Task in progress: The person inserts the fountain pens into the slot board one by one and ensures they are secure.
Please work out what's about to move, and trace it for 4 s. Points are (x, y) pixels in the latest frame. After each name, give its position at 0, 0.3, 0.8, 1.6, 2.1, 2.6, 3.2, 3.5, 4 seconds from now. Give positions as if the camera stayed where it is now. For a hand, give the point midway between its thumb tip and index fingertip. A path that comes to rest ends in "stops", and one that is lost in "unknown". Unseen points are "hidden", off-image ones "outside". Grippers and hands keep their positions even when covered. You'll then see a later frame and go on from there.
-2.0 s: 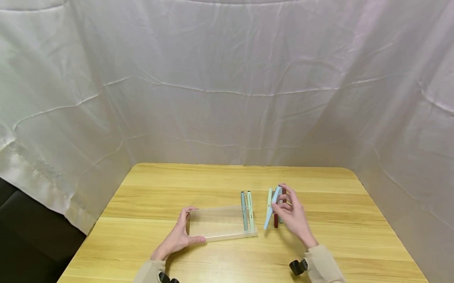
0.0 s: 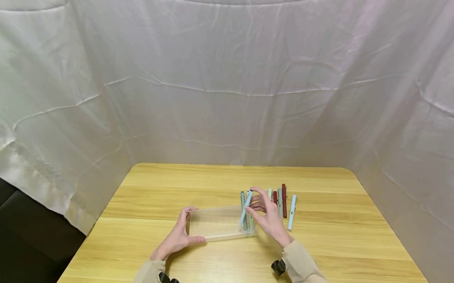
right hand: (250, 199) (247, 201) (244, 204) (240, 208) (238, 207) (237, 204) stops

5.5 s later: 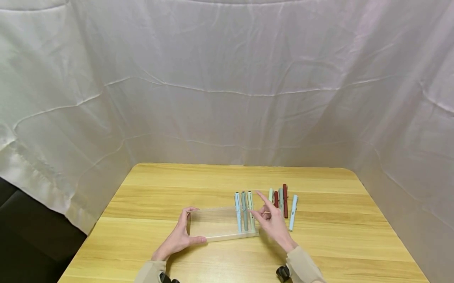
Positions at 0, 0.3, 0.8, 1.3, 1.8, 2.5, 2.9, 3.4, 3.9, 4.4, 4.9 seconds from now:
right hand: (255, 202) (264, 200) (277, 197) (286, 196) (294, 199) (297, 199) (296, 201) (295, 202) (293, 202) (294, 201) (295, 199)

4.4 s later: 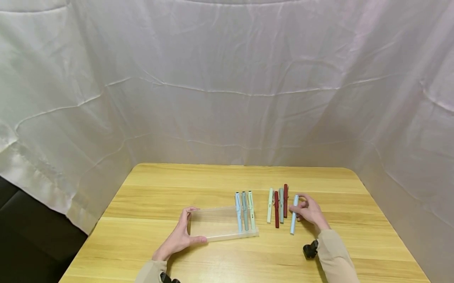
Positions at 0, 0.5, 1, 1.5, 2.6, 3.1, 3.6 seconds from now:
light blue fountain pen: (294, 214) (295, 213) (294, 211) (293, 209) (286, 206) (282, 206) (276, 206)
right hand: (295, 201) (295, 199) (297, 198) (295, 195) (285, 191) (278, 192) (273, 191)

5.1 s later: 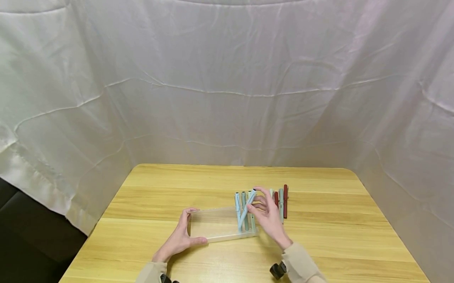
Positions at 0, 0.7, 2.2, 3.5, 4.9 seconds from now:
light blue fountain pen: (246, 209) (241, 211) (235, 215) stops
right hand: (252, 197) (245, 201) (235, 206) (234, 201) (250, 199)

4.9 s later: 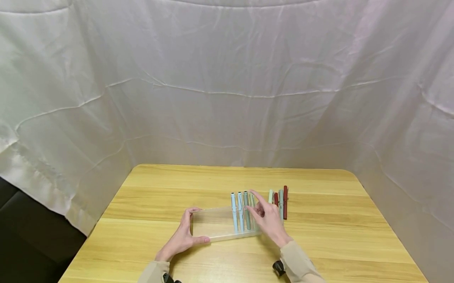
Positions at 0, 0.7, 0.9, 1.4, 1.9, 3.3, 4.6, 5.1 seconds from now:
right hand: (250, 199) (274, 193) (281, 192) (292, 192) stops

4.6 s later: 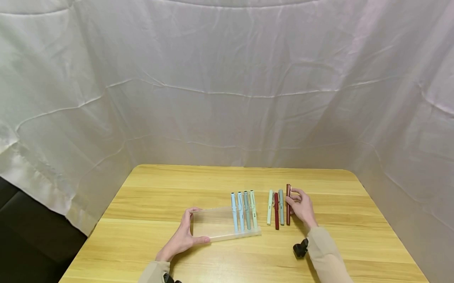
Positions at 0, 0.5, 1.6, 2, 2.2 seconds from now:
dark red fountain pen: (288, 204) (288, 204) (275, 200) (270, 201) (267, 202)
right hand: (290, 193) (289, 191) (280, 187) (274, 190) (270, 191)

